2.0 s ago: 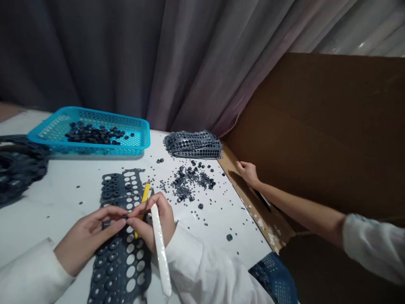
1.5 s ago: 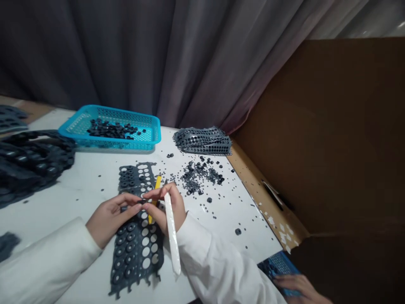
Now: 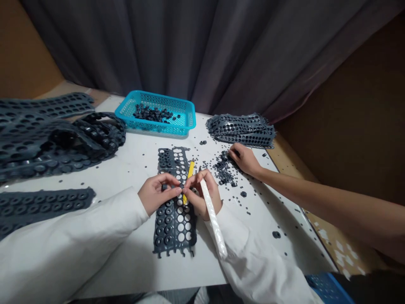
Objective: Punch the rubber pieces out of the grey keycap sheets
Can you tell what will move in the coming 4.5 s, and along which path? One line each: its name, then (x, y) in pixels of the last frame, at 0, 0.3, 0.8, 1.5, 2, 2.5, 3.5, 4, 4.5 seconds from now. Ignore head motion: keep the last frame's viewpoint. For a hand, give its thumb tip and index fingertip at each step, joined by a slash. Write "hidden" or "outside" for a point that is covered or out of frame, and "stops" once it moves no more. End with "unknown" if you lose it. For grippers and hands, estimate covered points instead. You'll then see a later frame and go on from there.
yellow pen-shaped tool: (189, 180) (189, 180) (189, 180) (189, 180) (189, 180) (188, 187) (197, 187) (206, 146) (209, 159)
long white flat tool: (213, 218) (214, 217) (210, 218) (209, 201) (209, 200) (208, 210) stops
small black rubber piece: (182, 187) (182, 187) (181, 185) (143, 97) hidden hidden hidden hidden hidden
left hand: (182, 189)/(178, 185) (181, 188)/(178, 186) (181, 187)/(178, 188) (142, 93)/(142, 100) (151, 108)/(149, 106) (154, 111)/(154, 103) (169, 154)/(170, 149) (178, 164)/(179, 160) (179, 163)/(180, 160)
right hand: (231, 153)/(238, 153) (217, 162)/(219, 156) (218, 163)/(227, 168) (202, 175)/(203, 177) (217, 180)/(211, 177) (199, 178)/(193, 182) (195, 177)/(197, 183) (199, 141)/(198, 149) (188, 153)/(192, 159)

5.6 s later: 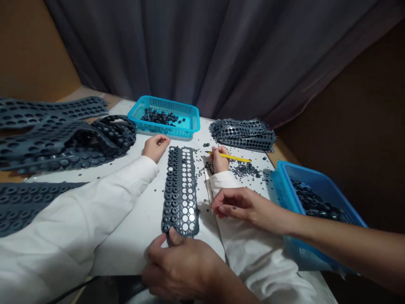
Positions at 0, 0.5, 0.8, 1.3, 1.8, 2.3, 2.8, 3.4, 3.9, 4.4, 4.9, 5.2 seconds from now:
yellow pen-shaped tool: (229, 156) (229, 158) (229, 158) (230, 158) (229, 158) (230, 159) (242, 160) (229, 158) (229, 159) (222, 157) (215, 155) (215, 156)
right hand: (220, 208)/(213, 209) (183, 220)/(167, 233) (225, 196)/(225, 197) (204, 197)/(199, 190) (199, 187)/(200, 186) (202, 183)/(203, 184) (187, 189)/(191, 199) (196, 181)/(193, 182) (194, 180)/(197, 180) unknown

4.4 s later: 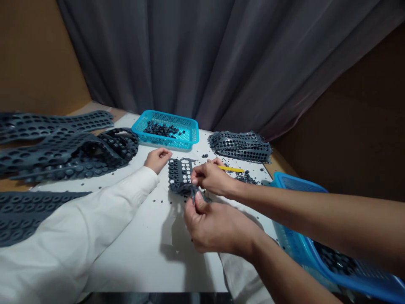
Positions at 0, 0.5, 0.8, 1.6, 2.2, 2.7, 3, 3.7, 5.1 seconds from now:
grey perforated keycap sheet: (181, 180) (181, 180) (181, 180) (185, 206) (183, 198) (192, 185) (194, 184) (188, 190) (192, 190)
yellow pen-shaped tool: (220, 167) (213, 166) (213, 167) (206, 177) (210, 165) (208, 166) (210, 166) (204, 174) (204, 174)
left hand: (172, 154)/(171, 155) (171, 154)/(171, 155) (172, 154)/(171, 155) (172, 179)/(168, 179) (181, 165)/(179, 163) (180, 202)/(180, 191) (181, 201)/(179, 201) (183, 191)/(179, 195) (178, 191)/(179, 192)

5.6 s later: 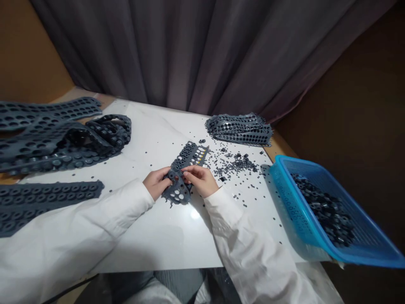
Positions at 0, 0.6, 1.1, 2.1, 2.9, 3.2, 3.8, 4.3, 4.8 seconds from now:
left hand: (174, 180)/(178, 178) (181, 180)/(176, 186) (179, 176)/(175, 181) (180, 178)/(176, 183) (180, 175)/(178, 180) (179, 178)/(176, 185) (180, 178)/(174, 187) (180, 179)/(175, 188) (179, 182)/(175, 187)
right hand: (182, 174)/(182, 172) (178, 179)/(182, 179) (184, 176)/(184, 173) (178, 178)/(182, 179) (180, 174)/(181, 174) (180, 179)/(182, 176) (182, 172)/(186, 175) (182, 174)/(184, 175) (193, 171)/(190, 170)

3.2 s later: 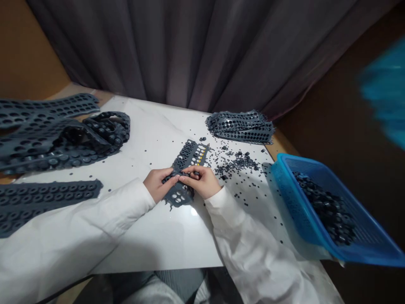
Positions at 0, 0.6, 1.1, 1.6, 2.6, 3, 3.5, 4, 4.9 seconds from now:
grey perforated keycap sheet: (184, 171) (186, 172) (186, 172) (185, 173) (191, 177) (186, 169) (197, 159) stops
left hand: (179, 176)/(176, 183) (181, 177)/(175, 186) (181, 177)/(175, 187) (180, 181)/(175, 186) (184, 185)/(181, 191) (179, 174)/(178, 175) (172, 167)/(172, 167) (173, 169)/(173, 169) (174, 171)/(172, 172)
right hand: (180, 178)/(182, 174) (183, 171)/(187, 174) (183, 173)/(185, 174) (194, 170)/(191, 169) (232, 160)/(225, 160) (214, 150)/(210, 151) (205, 156)/(200, 155) (202, 160)/(201, 159) (191, 187)/(187, 179)

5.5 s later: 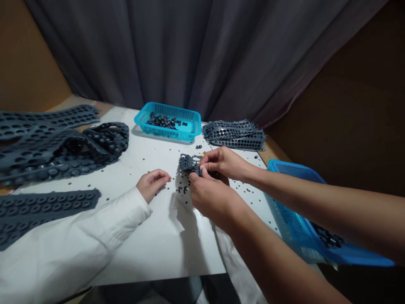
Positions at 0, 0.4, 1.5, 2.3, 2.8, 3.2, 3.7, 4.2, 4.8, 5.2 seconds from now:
right hand: (202, 168)/(203, 170) (201, 169)/(202, 172) (196, 172)/(199, 175) (190, 196)/(174, 203) (196, 171)/(192, 168) (199, 167)/(199, 165) (185, 196)/(182, 198) (193, 170)/(190, 173) (198, 183)/(185, 194) (205, 169)/(198, 173)

